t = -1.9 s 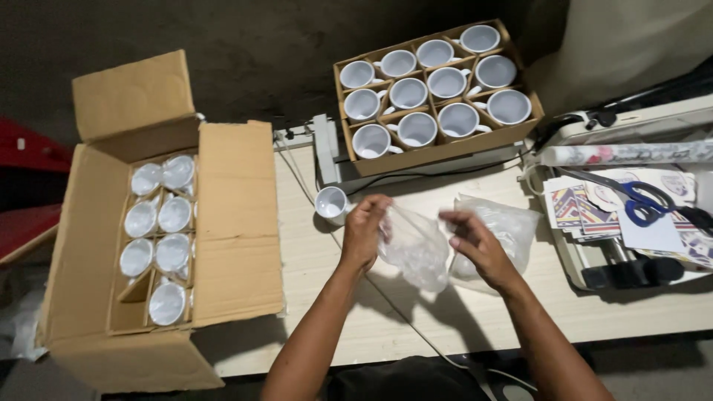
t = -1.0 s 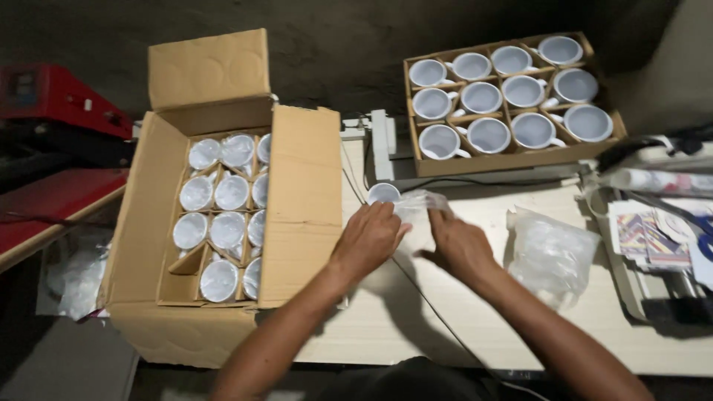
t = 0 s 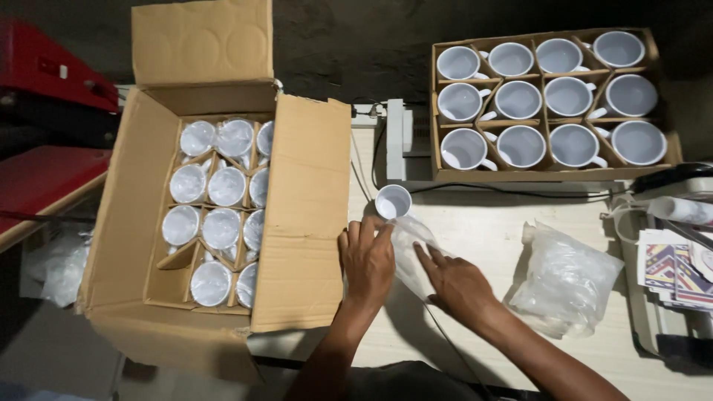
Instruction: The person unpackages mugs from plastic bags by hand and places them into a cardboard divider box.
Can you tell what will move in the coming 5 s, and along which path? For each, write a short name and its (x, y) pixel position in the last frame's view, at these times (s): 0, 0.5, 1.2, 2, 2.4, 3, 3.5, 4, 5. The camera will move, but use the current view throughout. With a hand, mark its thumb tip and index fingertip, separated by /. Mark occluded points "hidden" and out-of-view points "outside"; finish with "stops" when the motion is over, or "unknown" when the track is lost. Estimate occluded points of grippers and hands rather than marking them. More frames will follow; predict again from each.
clear plastic bag: (412, 252) (404, 269) (437, 267) (468, 234) (510, 234) (509, 234) (473, 240) (503, 232) (468, 266)
white ceramic mug: (392, 203) (390, 201) (501, 225) (487, 240) (516, 233) (511, 233) (477, 238) (500, 222) (456, 254)
left hand: (389, 239)/(392, 224) (375, 260)/(380, 234) (402, 261)/(406, 231) (473, 295)/(519, 284) (481, 305)/(519, 295) (529, 317)/(542, 287) (553, 333)/(558, 322) (501, 299)/(512, 288) (424, 222)/(452, 226)
right hand: (428, 303)/(418, 241) (393, 212)/(392, 178) (496, 243)/(526, 214) (491, 260)/(507, 233) (550, 256)/(506, 231) (525, 261)/(533, 227) (471, 270)/(517, 232) (525, 251)/(496, 232) (486, 266)/(501, 242)

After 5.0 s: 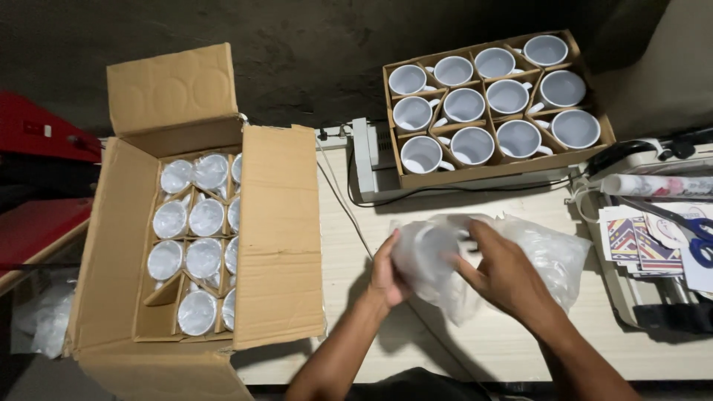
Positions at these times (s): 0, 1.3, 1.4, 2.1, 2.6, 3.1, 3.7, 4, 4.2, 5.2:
clear plastic bag: (437, 265) (431, 250) (432, 264) (440, 245) (447, 265) (456, 252) (417, 278) (318, 293) (252, 297) (129, 312)
white ceramic mug: (427, 256) (435, 259) (439, 270) (433, 258) (447, 268) (442, 254) (417, 271) (316, 287) (250, 292) (128, 306)
left hand: (393, 229)/(423, 231) (395, 237)/(434, 230) (394, 244)/(437, 236) (407, 240)/(442, 235) (415, 241)/(451, 242) (401, 236)/(441, 236) (378, 294)/(379, 243) (270, 324)/(265, 266) (188, 346)/(187, 288) (56, 312)/(68, 293)
right hand: (447, 260)/(461, 237) (432, 265)/(431, 225) (435, 244)/(441, 234) (498, 265)/(511, 177) (457, 246)/(459, 231) (460, 275)/(497, 207) (451, 304)/(422, 292) (375, 289)/(379, 283) (270, 339)/(254, 287) (128, 339)/(76, 312)

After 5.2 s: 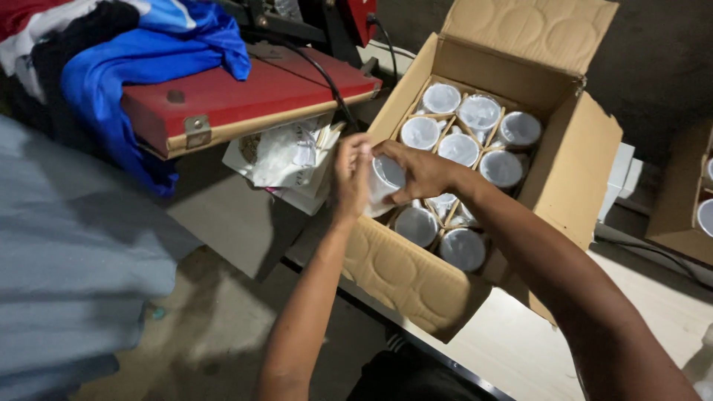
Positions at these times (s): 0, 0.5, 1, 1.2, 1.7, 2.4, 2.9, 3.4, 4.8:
clear plastic bag: (381, 184) (384, 195) (387, 205) (379, 202) (379, 202) (379, 202) (379, 202) hidden hidden
white ceramic mug: (384, 178) (386, 192) (387, 205) (379, 202) (379, 202) (379, 202) (379, 202) hidden hidden
cardboard divider tray of mugs: (688, 189) (688, 189) (688, 189) (688, 189) (688, 189) outside outside outside (653, 155)
white ceramic mug: (706, 216) (706, 216) (706, 216) (706, 216) (706, 216) (653, 222) (646, 235) (646, 248) (532, 278)
left hand: (366, 146)/(369, 137) (399, 167)/(395, 156) (405, 181)/(394, 170) (403, 181)/(393, 167) outside (697, 171)/(674, 172) (706, 184)/(664, 175) outside/(696, 188) (536, 211)/(495, 162)
right hand: (389, 206)/(369, 156) (386, 228)/(377, 204) (457, 227)/(442, 195) (594, 268)/(588, 243) outside outside outside outside unknown

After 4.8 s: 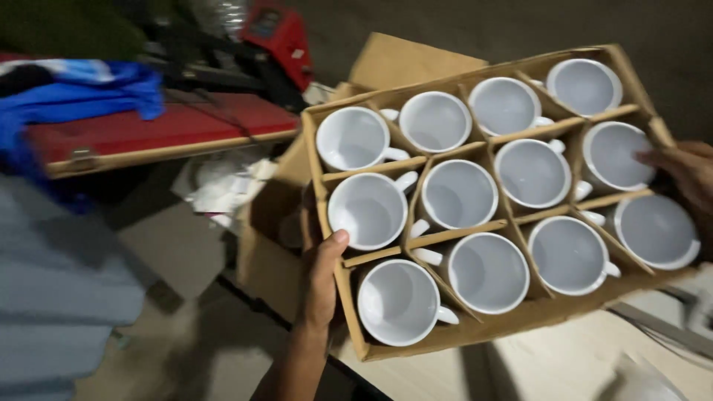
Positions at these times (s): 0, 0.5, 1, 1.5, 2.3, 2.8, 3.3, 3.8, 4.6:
cardboard divider tray of mugs: (496, 195) (382, 168) (375, 179) (376, 183) (370, 184) stops
bundle of plastic bags: (644, 384) (644, 384) (644, 384) (644, 384) (644, 384) outside (581, 367) (507, 313) (510, 305)
white ceramic mug: (399, 302) (373, 261) (390, 265) (381, 266) (375, 261) stops
left hand: (346, 236)/(334, 196) (280, 230)/(254, 215) (310, 244)/(273, 230) (325, 236)/(338, 234) (420, 270)/(430, 237) (480, 287)/(484, 258) (460, 289)/(462, 263) (484, 351)/(488, 323) (460, 315)/(454, 294)

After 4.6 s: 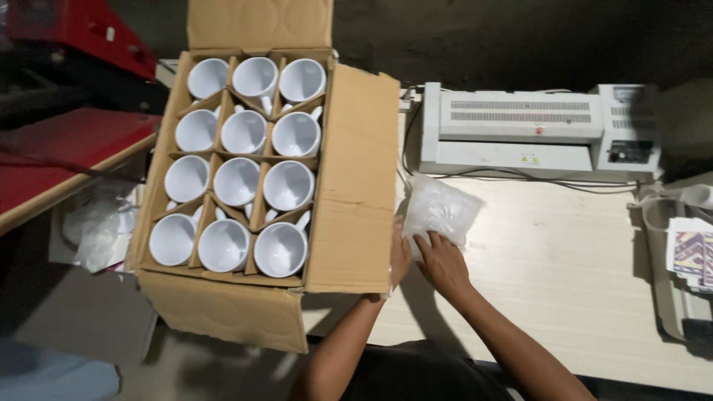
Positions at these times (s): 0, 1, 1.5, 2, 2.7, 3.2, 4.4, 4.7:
clear plastic bag: hidden (492, 235) (469, 219) (423, 180) (362, 164) (294, 125) (363, 52) (403, 139)
white ceramic mug: (281, 250) (281, 250) (281, 250) (281, 250) (281, 250) (281, 250) (387, 133) (434, 59)
left hand: (404, 237)/(390, 222) (488, 242)/(461, 207) (435, 201)/(436, 187) (393, 165)/(387, 152) (296, 154)/(299, 128) (247, 153)/(256, 110) (300, 121)/(314, 76) (354, 145)/(358, 83)
right hand: (421, 259)/(418, 236) (520, 213)/(518, 212) (537, 162)/(532, 165) (427, 207)/(440, 174) (414, 182)/(398, 159) (341, 183)/(332, 145) (438, 166)/(417, 159) (476, 122)/(471, 71)

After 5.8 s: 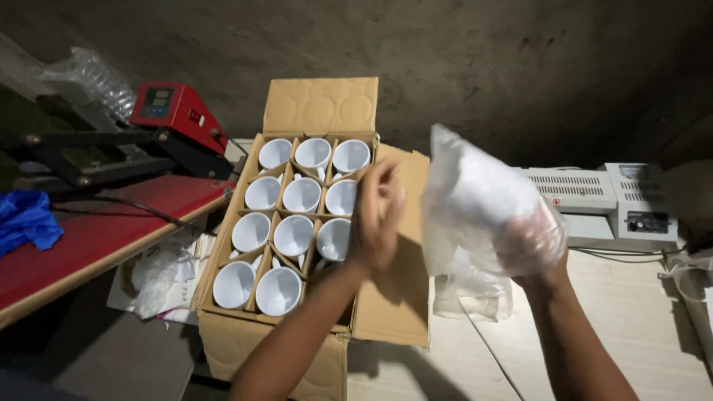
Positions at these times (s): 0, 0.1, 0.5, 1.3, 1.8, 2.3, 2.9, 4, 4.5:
clear plastic bag: (485, 206) (473, 213) (468, 215) (416, 179) (413, 179) (420, 188) (420, 197) (365, 204) (315, 299)
white ceramic mug: (490, 192) (469, 198) (448, 199) (401, 185) (407, 188) (414, 197) (426, 202) (362, 200) (315, 295)
left hand: (409, 204)/(409, 169) (401, 176)/(416, 157) (421, 195)/(426, 160) (374, 186)/(410, 174) (368, 188)/(401, 175) (370, 190)/(408, 178) (380, 189)/(428, 184) (352, 222)/(336, 183) (296, 251)/(302, 247)
right hand: (521, 218)/(504, 198) (496, 232)/(488, 209) (479, 217)/(481, 197) (472, 195)/(466, 114) (495, 118)/(487, 83) (473, 100)/(484, 91) (410, 159)/(417, 148) (368, 224)/(376, 155) (317, 307)/(296, 265)

